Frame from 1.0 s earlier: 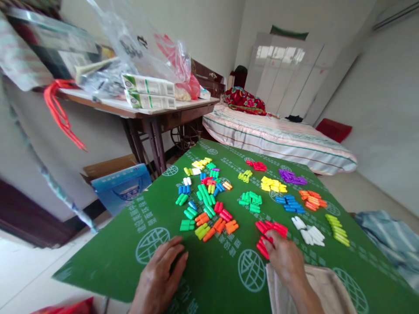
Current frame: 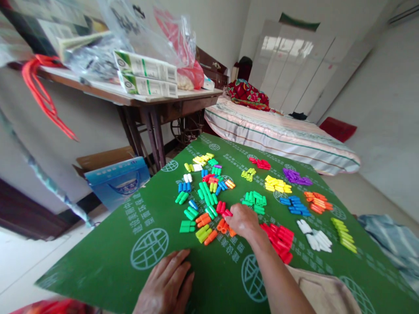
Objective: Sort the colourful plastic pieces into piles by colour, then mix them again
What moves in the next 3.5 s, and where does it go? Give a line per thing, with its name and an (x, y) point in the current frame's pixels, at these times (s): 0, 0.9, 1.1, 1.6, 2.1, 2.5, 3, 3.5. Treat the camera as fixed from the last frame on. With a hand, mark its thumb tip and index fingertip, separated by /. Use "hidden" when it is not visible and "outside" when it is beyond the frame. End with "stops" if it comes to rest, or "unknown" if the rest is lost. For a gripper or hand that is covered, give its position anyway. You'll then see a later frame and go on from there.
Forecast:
pair of red plastic pieces: (227, 214) (274, 229) (274, 229) hidden hidden hidden hidden hidden
pair of red plastic pieces: (221, 208) (221, 208) (221, 208) (221, 206) (226, 210) (226, 209) (281, 224) (263, 227)
right hand: (226, 216)/(231, 220) (271, 247)/(272, 248) (268, 244)/(269, 241) (224, 211)/(224, 209) (237, 218)/(237, 205) (228, 216)/(231, 212) (283, 235)/(280, 227) (281, 240)/(277, 231)

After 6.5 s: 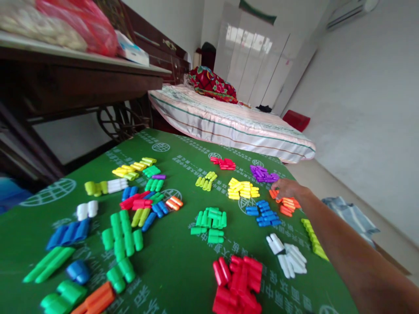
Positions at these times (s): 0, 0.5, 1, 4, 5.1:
right hand: (280, 200)/(273, 190) (278, 191)/(275, 185) (202, 257)/(195, 250) outside (270, 203)/(271, 205)

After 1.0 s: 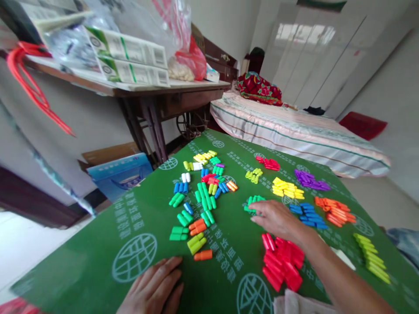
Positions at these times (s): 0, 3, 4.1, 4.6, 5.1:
orange plastic piece: (203, 256) (225, 241) hidden hidden hidden
right hand: (255, 219)/(249, 214) (233, 249)/(234, 247) (314, 200)/(314, 203) (235, 221)/(234, 221) (189, 313)/(192, 300)

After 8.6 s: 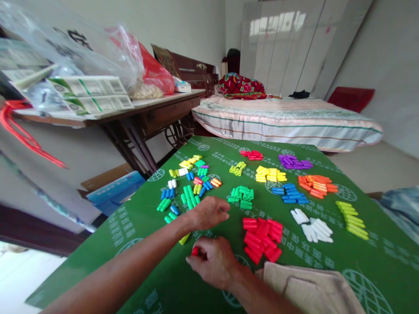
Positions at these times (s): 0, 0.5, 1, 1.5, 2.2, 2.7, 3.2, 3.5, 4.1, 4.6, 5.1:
red plastic piece: (196, 251) (204, 238) (212, 226) (235, 225) stops
pair of red plastic pieces: (198, 181) (198, 181) (198, 181) (198, 181) (202, 182) (205, 182) (256, 223) (248, 214) (248, 214) (252, 213) (252, 214)
left hand: (227, 217)/(227, 220) (207, 244)/(203, 248) (220, 219)/(212, 227) (237, 225)/(240, 229) (198, 183)/(202, 181) (203, 185)/(204, 185) (249, 232)/(250, 234) (237, 213)/(237, 216) (222, 190)/(224, 190) (243, 223)/(248, 222) (242, 228)/(246, 231)
right hand: (189, 260)/(196, 264) (186, 252)/(195, 251) (180, 276)/(191, 277) (178, 288)/(187, 286) (180, 285)/(187, 286) (180, 279)/(188, 280) (180, 280)/(189, 282) (180, 280)/(186, 282) (178, 283)/(185, 285) (178, 283)/(184, 282) (176, 282)/(179, 276)

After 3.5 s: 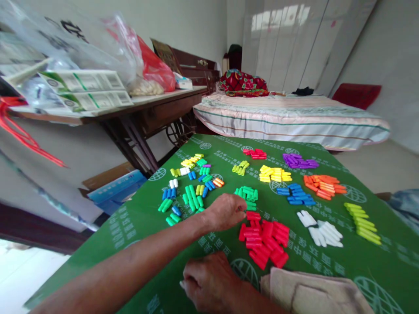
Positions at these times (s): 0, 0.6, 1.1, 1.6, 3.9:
pair of orange plastic pieces: (218, 182) (218, 182) (218, 182) (218, 182) (235, 186)
left hand: (241, 214)/(241, 218) (224, 190)/(227, 190) (247, 224)/(252, 223) (246, 230)/(250, 233) (238, 193)/(238, 192)
right hand: (182, 284)/(188, 286) (180, 287)/(187, 289) (180, 287)/(186, 286) (177, 286)/(181, 279) (191, 255)/(196, 261)

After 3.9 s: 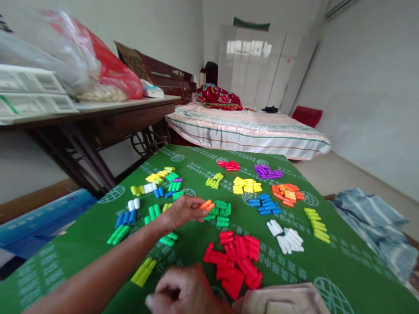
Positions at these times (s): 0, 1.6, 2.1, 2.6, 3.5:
pair of orange plastic pieces: (208, 206) (274, 188) hidden hidden hidden
left hand: (210, 214)/(211, 211) (116, 262)/(125, 247) (119, 270)/(127, 252) (136, 271)/(145, 246) (146, 287)/(153, 249)
right hand: (148, 305)/(154, 313) (279, 190)/(276, 191) (267, 196)/(269, 196) (176, 275)/(181, 276) (173, 255)/(175, 256)

